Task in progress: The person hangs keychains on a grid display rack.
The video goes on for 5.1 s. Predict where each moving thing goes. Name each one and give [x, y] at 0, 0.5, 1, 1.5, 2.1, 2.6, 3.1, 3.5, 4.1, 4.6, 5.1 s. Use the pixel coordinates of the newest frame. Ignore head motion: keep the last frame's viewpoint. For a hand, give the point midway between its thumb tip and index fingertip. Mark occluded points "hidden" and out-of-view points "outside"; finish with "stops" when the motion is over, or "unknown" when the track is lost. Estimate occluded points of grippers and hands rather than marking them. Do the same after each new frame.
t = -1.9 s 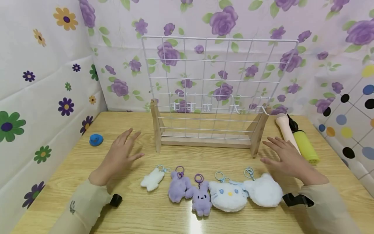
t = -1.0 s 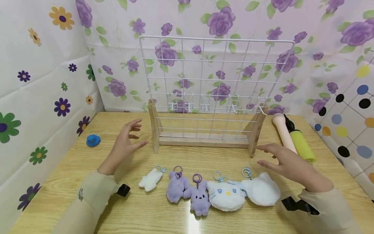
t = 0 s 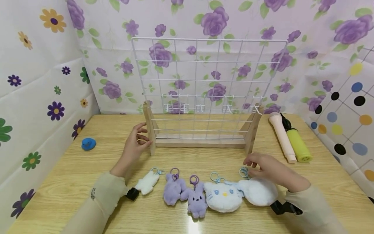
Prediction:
white plush cat-head keychain: [259, 191] [259, 191] [259, 191] [257, 191] [259, 191] [259, 188] [256, 178] [249, 163] [249, 149] [253, 136] [250, 133]
right hand: [242, 167] [239, 171] [239, 171] [238, 170] [245, 163] [251, 160] [254, 153] [256, 144] [258, 127] [261, 115] [258, 114]

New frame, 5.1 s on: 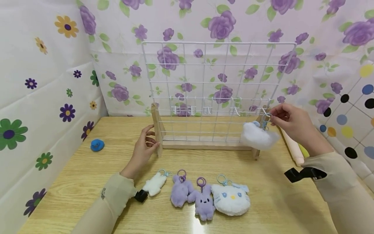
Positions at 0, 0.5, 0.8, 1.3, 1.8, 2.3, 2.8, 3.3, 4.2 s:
right hand: [266, 116] [264, 116] [265, 115] [271, 117] [261, 131] [248, 142] [234, 153] [226, 164] [218, 176]

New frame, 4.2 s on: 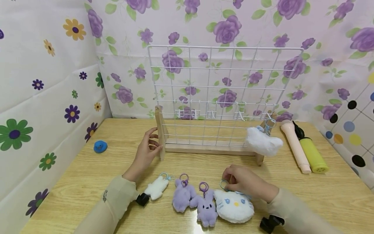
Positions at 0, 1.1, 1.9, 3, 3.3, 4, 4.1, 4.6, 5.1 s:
white Hello Kitty plush keychain with blue bow: [234, 207] [234, 207] [235, 207] [237, 208] [238, 208] [243, 180] [243, 178] [242, 158] [239, 144]
right hand: [221, 182] [220, 182] [220, 181] [232, 177] [237, 176] [244, 158] [245, 155] [244, 137] [242, 123]

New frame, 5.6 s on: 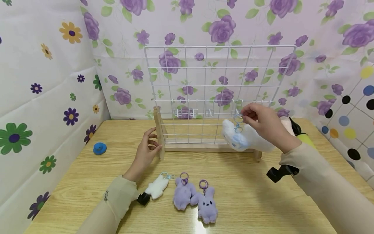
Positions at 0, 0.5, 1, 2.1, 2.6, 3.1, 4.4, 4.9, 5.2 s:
right hand: [238, 116] [238, 116] [239, 113] [229, 138] [220, 153] [210, 166] [200, 182] stops

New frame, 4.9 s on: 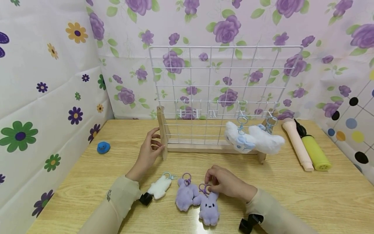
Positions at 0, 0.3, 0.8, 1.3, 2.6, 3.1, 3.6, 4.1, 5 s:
purple plush bunny keychain: [209, 207] [209, 208] [209, 208] [209, 209] [209, 208] [215, 197] [220, 176] [217, 154] [215, 136]
right hand: [205, 184] [203, 184] [204, 187] [204, 187] [209, 182] [215, 173] [218, 156] [217, 136] [215, 118]

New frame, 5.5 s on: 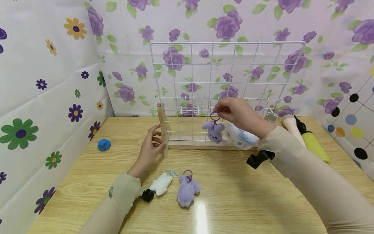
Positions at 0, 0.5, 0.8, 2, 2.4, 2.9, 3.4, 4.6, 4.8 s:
right hand: [214, 114] [215, 112] [216, 110] [204, 138] [197, 150] [190, 160] [186, 165] [185, 172] [185, 172]

